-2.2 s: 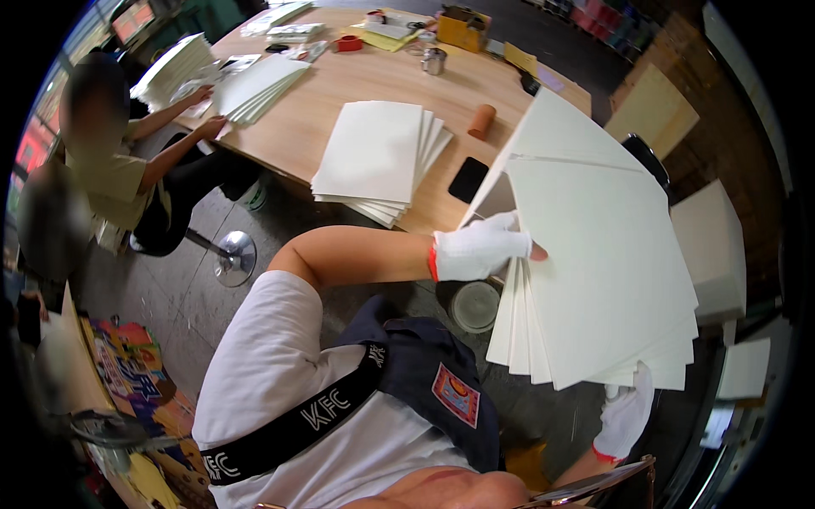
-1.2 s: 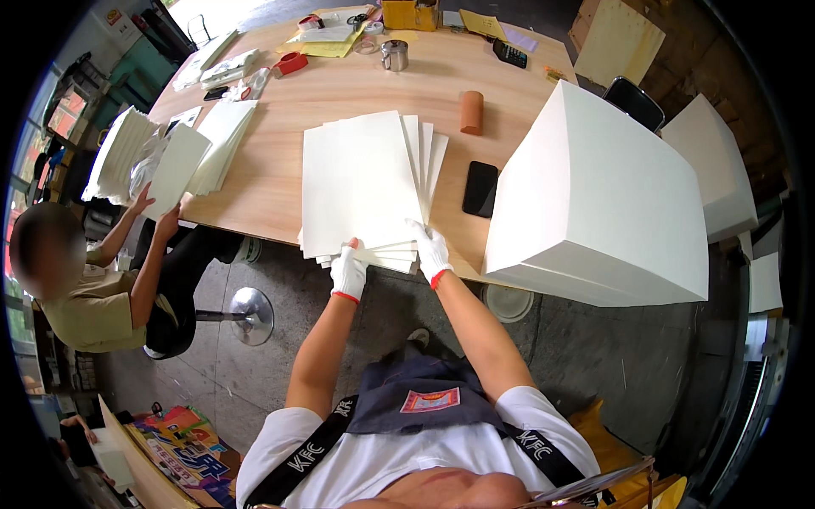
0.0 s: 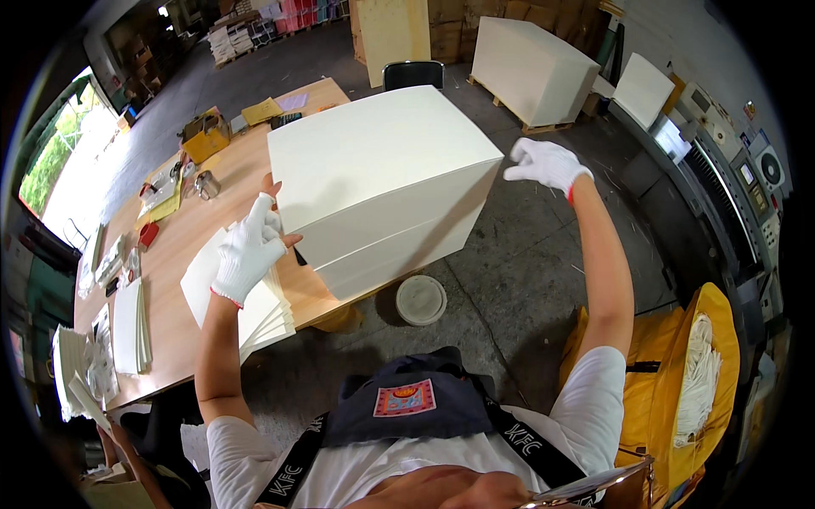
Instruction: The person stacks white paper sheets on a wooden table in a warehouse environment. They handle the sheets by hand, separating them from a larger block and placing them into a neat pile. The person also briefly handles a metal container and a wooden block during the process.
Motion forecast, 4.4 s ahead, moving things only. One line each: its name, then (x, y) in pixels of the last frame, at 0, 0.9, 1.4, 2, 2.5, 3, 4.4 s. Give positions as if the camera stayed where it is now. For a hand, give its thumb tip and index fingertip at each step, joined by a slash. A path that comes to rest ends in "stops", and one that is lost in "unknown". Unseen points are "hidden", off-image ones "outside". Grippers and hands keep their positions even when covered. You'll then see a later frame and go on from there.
left hand: (293, 241)/(277, 193) (423, 145)/(430, 127) (441, 149)/(446, 138) (457, 155)/(456, 132) (456, 158)/(458, 140) (458, 145)/(460, 132) (455, 149)/(462, 142)
right hand: (508, 175)/(520, 162) (487, 151)/(499, 162) (473, 124)/(487, 133) (493, 120)/(481, 142) stops

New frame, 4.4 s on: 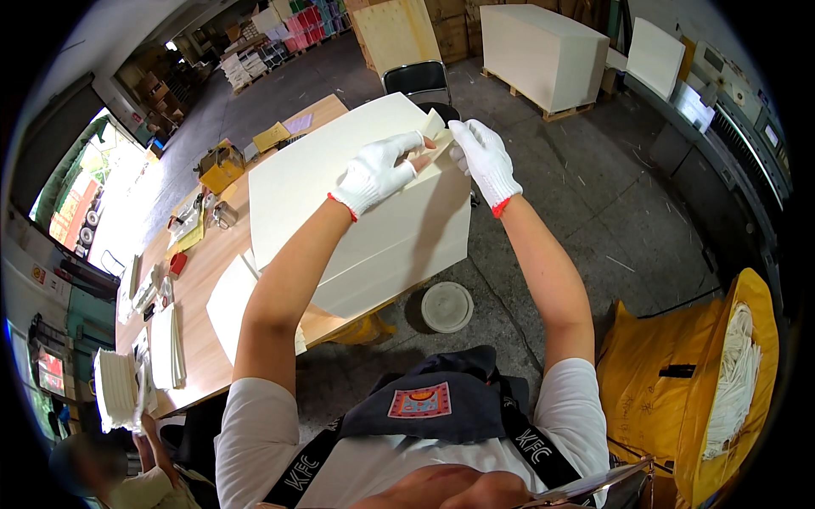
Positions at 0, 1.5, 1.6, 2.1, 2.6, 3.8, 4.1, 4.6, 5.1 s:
fanned batch of white paper sheets: (340, 167) (339, 162) (337, 162) (339, 162) (340, 160) (327, 169) (322, 171) (312, 177) (338, 165)
left hand: (416, 160)/(427, 150) (426, 167)/(429, 142) (425, 162)/(429, 138) (424, 167)/(427, 148) (416, 154)/(424, 141) (433, 155)/(454, 138) (446, 169)/(450, 152) (438, 174)/(457, 145) (424, 160)/(432, 142)
right hand: (454, 123)/(456, 147) (457, 125)/(460, 141) (456, 125)/(461, 143) (453, 128)/(461, 142) (455, 130)/(457, 138) (469, 151)/(486, 153) (473, 133)/(475, 149) (491, 125)/(488, 140) (451, 160)/(473, 159)

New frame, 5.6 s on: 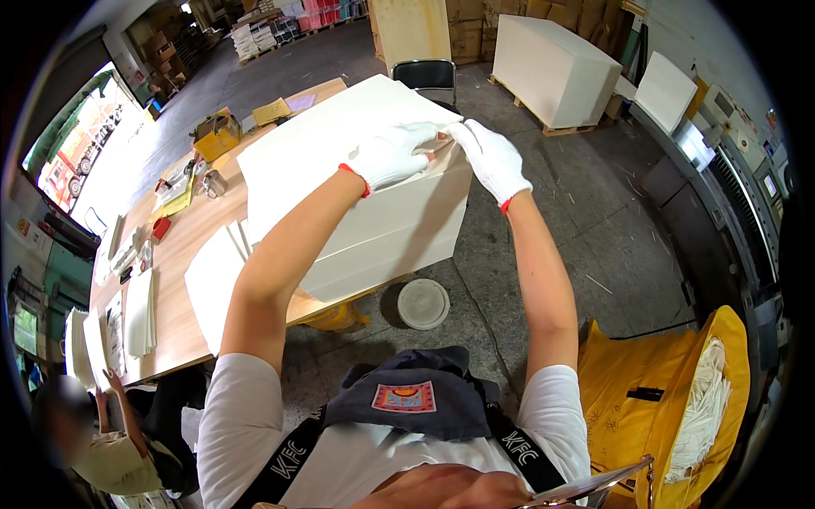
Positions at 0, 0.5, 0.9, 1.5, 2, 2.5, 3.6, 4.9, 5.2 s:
right hand: (452, 129)/(464, 144) (468, 128)/(465, 143) (464, 131)/(464, 142) (466, 132)/(465, 142) (466, 133)/(467, 144) (464, 134)/(465, 143) (451, 163)/(469, 163) (464, 135)/(464, 142) (464, 138)/(463, 141)

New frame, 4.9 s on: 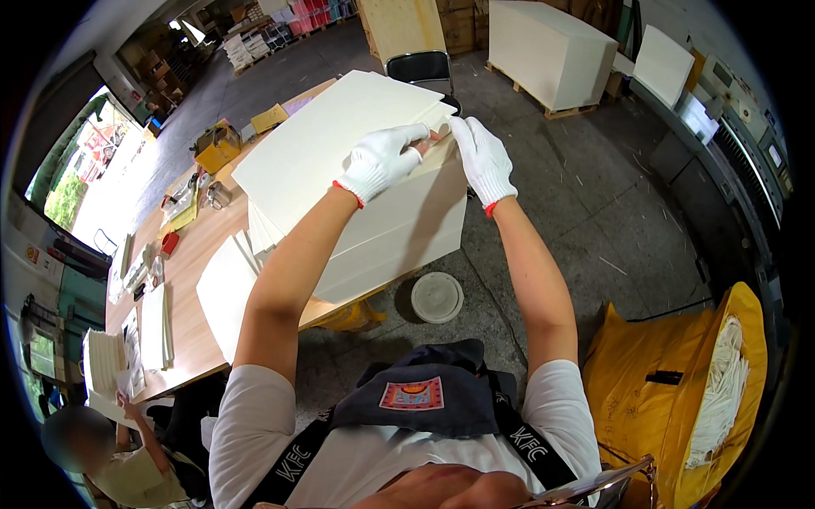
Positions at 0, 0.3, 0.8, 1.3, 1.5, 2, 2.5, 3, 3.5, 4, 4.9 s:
fanned batch of white paper sheets: (331, 145) (331, 145) (331, 145) (334, 145) (328, 148) (311, 151) (318, 222) (214, 258) (174, 286) (208, 301) (222, 293)
left hand: (423, 152)/(428, 140) (428, 159)/(429, 139) (423, 153)/(431, 140) (431, 163)/(434, 143) (428, 166)/(436, 138) (364, 255)/(366, 244) (291, 266)/(321, 250) (269, 325)/(264, 306) (232, 335)/(232, 333) (260, 333)/(263, 333) (278, 284)/(275, 272)
right hand: (457, 124)/(459, 131) (457, 126)/(457, 130) (455, 125)/(459, 131) (459, 121)/(462, 133) (461, 115)/(450, 136) (381, 153)/(379, 162) (488, 209)/(481, 220) (386, 211)/(378, 206) (246, 307)/(262, 306) (275, 300)/(286, 304) (494, 235)/(489, 239)

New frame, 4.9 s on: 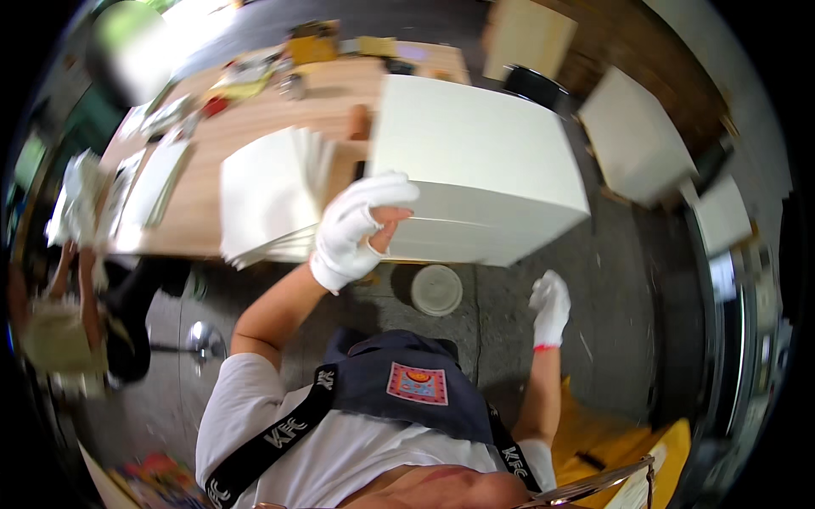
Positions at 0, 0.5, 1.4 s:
left hand: (391, 220)/(406, 208) (544, 171)/(548, 164) (555, 192)/(564, 172)
right hand: (553, 279)/(546, 279) (576, 200)/(579, 215) (601, 178)/(585, 177)

